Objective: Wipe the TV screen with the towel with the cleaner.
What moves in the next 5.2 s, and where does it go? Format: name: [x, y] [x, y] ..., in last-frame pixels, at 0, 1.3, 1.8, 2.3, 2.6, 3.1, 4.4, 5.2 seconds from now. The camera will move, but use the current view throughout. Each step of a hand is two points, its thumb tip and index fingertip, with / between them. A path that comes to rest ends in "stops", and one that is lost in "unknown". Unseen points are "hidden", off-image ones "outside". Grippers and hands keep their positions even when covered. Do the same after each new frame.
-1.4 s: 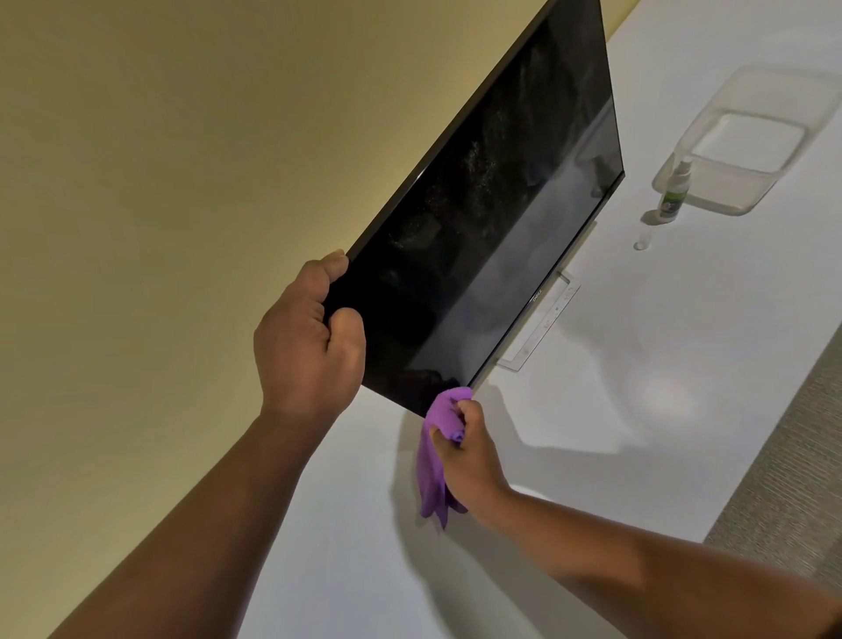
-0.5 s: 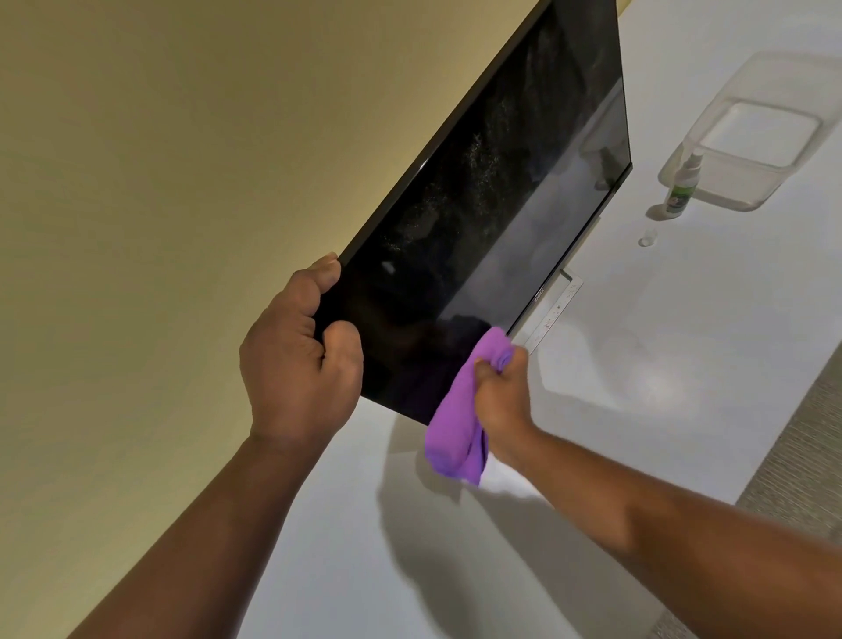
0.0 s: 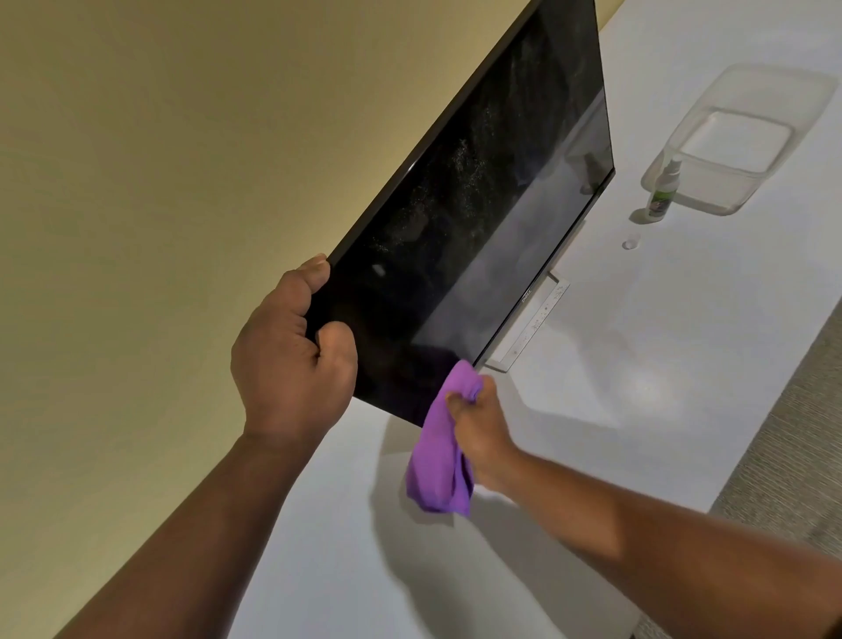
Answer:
purple towel: [441, 445] [437, 437] [433, 453] [424, 474] [445, 474] [430, 498] [449, 520] [459, 528]
right hand: [455, 395]/[463, 378] [446, 411]/[473, 368] [440, 439]/[465, 391] [425, 446]/[436, 416] [449, 454]/[435, 425] [432, 476]/[432, 428] [438, 437]/[435, 409] [436, 433]/[423, 419]

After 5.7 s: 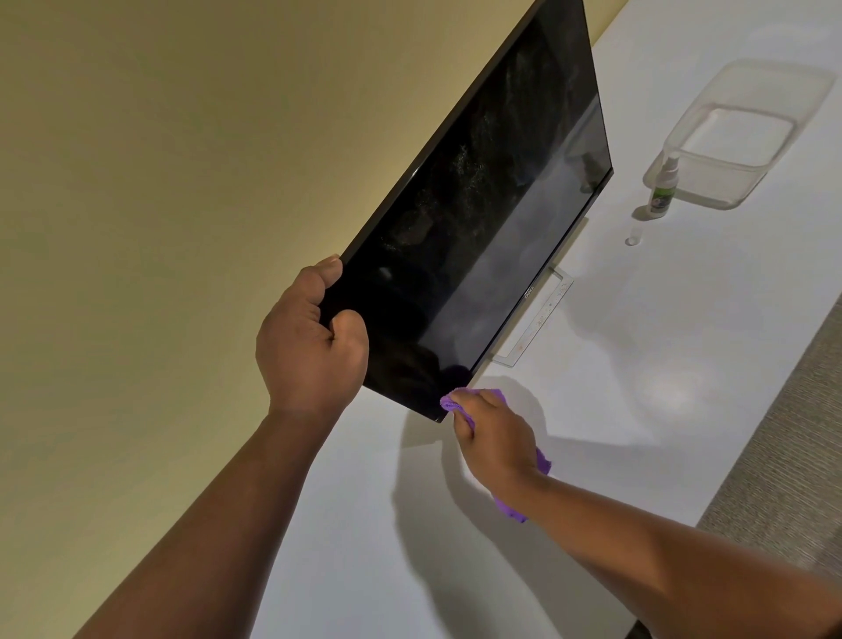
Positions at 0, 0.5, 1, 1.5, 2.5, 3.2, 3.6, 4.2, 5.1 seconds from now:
purple towel: [497, 451] [492, 463] [440, 527] [478, 390] [448, 404] [472, 355] [461, 363] [436, 333] [470, 315]
left hand: [334, 315]/[336, 263] [335, 318]/[335, 265] [336, 315]/[334, 262] [335, 316]/[334, 262] [334, 317]/[333, 262] [336, 317]/[334, 261] [335, 316]/[334, 260] [344, 323]/[332, 259] [359, 340]/[333, 256]
right hand: [463, 412]/[450, 395] [448, 430]/[436, 415] [433, 435]/[425, 430] [459, 383]/[489, 360] [450, 384]/[456, 369] [460, 337]/[461, 309] [463, 327]/[464, 303] [424, 330]/[420, 298] [421, 314]/[466, 264]

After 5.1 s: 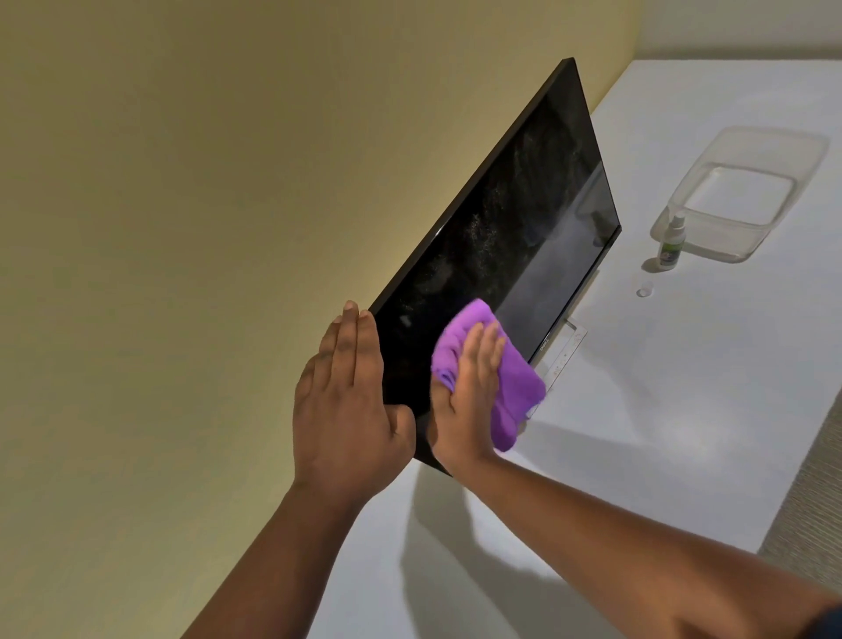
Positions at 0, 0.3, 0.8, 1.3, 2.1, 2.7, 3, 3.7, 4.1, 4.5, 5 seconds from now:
purple towel: [489, 373] [496, 401] [507, 392] [513, 390] [511, 401] [521, 397] [493, 413] [485, 377] [471, 375] [451, 372] [469, 369]
left hand: [384, 404]/[359, 321] [390, 404]/[364, 321] [392, 402]/[364, 320] [394, 402]/[365, 320] [389, 407]/[363, 322] [392, 405]/[366, 322] [393, 404]/[364, 322] [389, 399]/[367, 317] [393, 386]/[360, 311] [387, 374]/[359, 311] [377, 368]/[366, 313]
right hand: [440, 371]/[484, 323] [457, 409]/[486, 355] [467, 390]/[509, 353] [479, 380]/[521, 352] [480, 385]/[519, 361] [496, 370]/[534, 350] [442, 421]/[477, 373] [441, 371]/[467, 332] [413, 388]/[446, 339] [385, 399]/[415, 338] [411, 387]/[439, 328]

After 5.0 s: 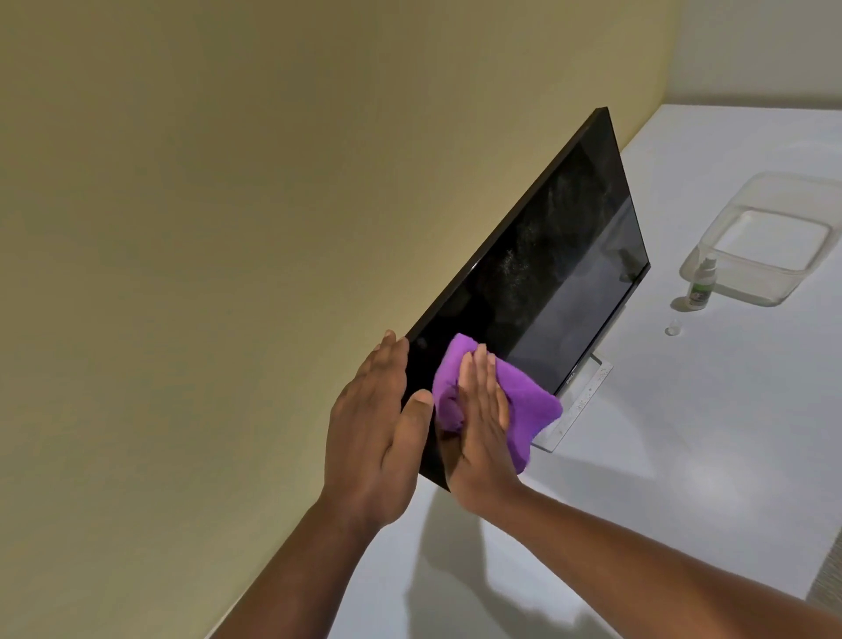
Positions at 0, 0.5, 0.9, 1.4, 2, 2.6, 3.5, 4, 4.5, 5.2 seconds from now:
purple towel: [497, 398] [506, 414] [510, 407] [516, 407] [490, 408] [508, 351] [538, 393] [540, 401] [534, 422] [526, 423]
left hand: [414, 392]/[402, 337] [425, 395]/[403, 337] [424, 397]/[403, 337] [430, 404]/[406, 338] [436, 391]/[410, 332] [479, 302]/[452, 273] [497, 343]/[455, 271] [500, 341]/[457, 270] [508, 345]/[457, 272] [511, 350]/[453, 272]
right hand: [439, 411]/[470, 355] [458, 408]/[494, 361] [454, 407]/[491, 355] [473, 399]/[517, 364] [449, 396]/[484, 331] [449, 371]/[486, 299] [491, 400]/[530, 348] [504, 395]/[544, 353] [513, 375]/[553, 348] [490, 376]/[532, 355]

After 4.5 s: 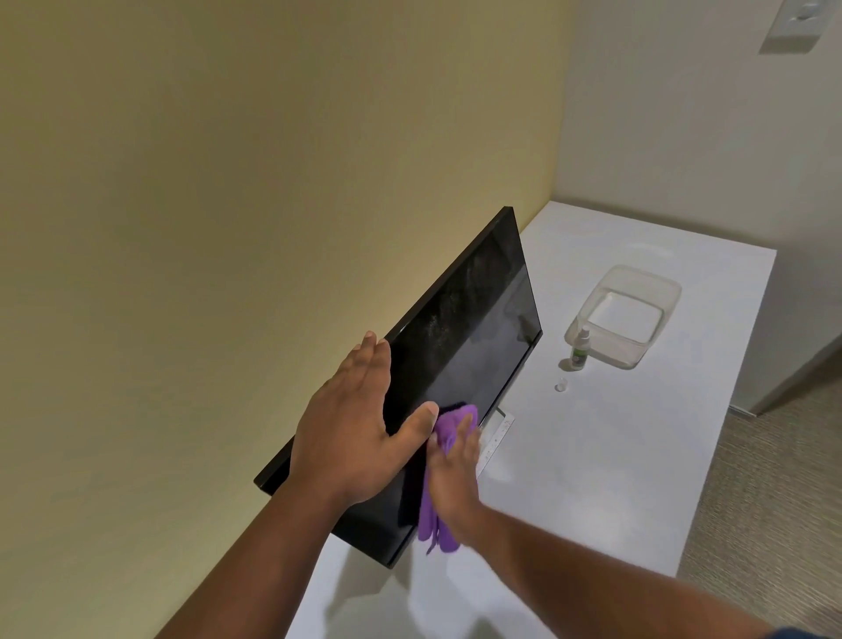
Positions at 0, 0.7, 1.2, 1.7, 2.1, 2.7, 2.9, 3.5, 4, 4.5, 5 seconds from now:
purple towel: [447, 474] [441, 477] [437, 489] [438, 494] [446, 474] [443, 494] [450, 457] [460, 448] [461, 451] [471, 446] [466, 455]
left hand: [428, 405]/[385, 335] [432, 410]/[382, 334] [435, 412]/[386, 336] [437, 415]/[387, 336] [437, 413]/[387, 335] [440, 416]/[388, 337] [436, 414]/[385, 336] [437, 419]/[386, 337] [436, 419]/[385, 333] [435, 412]/[390, 332] [439, 395]/[400, 316]
right hand: [430, 429]/[465, 404] [409, 431]/[447, 411] [441, 430]/[461, 421] [438, 440]/[464, 424] [435, 434]/[466, 408] [449, 427]/[472, 428] [429, 423]/[455, 404] [432, 429]/[462, 406] [436, 435]/[463, 415] [464, 405]/[478, 399] [455, 412]/[485, 399]

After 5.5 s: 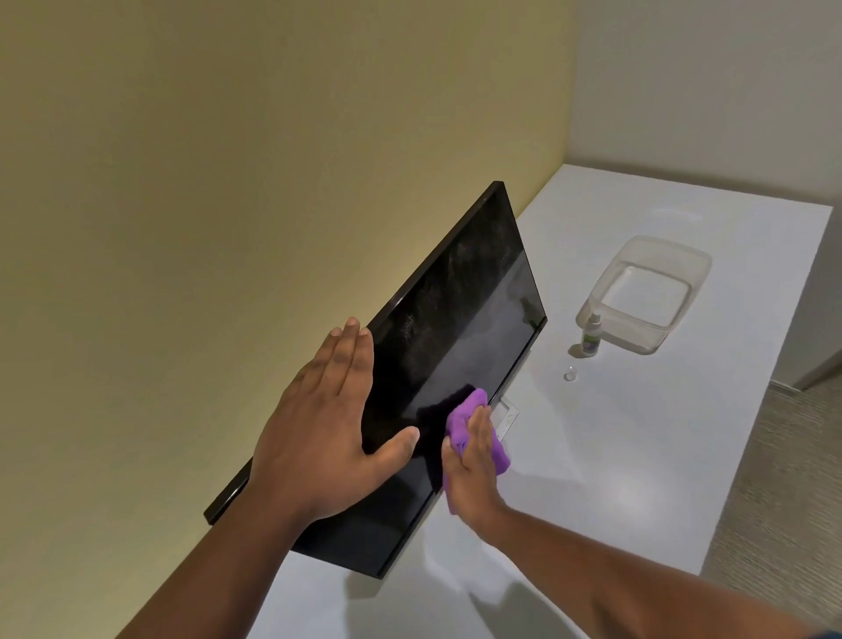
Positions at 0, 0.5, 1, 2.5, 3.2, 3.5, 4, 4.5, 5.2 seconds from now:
purple towel: [475, 437] [472, 458] [471, 455] [458, 439] [433, 422] [440, 381] [430, 383] [432, 367] [448, 366]
right hand: [447, 436]/[482, 404] [458, 425]/[477, 406] [454, 430]/[486, 405] [416, 431]/[464, 392] [376, 460]/[405, 389] [374, 381]/[422, 334] [365, 387]/[414, 328] [375, 379]/[410, 320] [392, 357]/[439, 309]

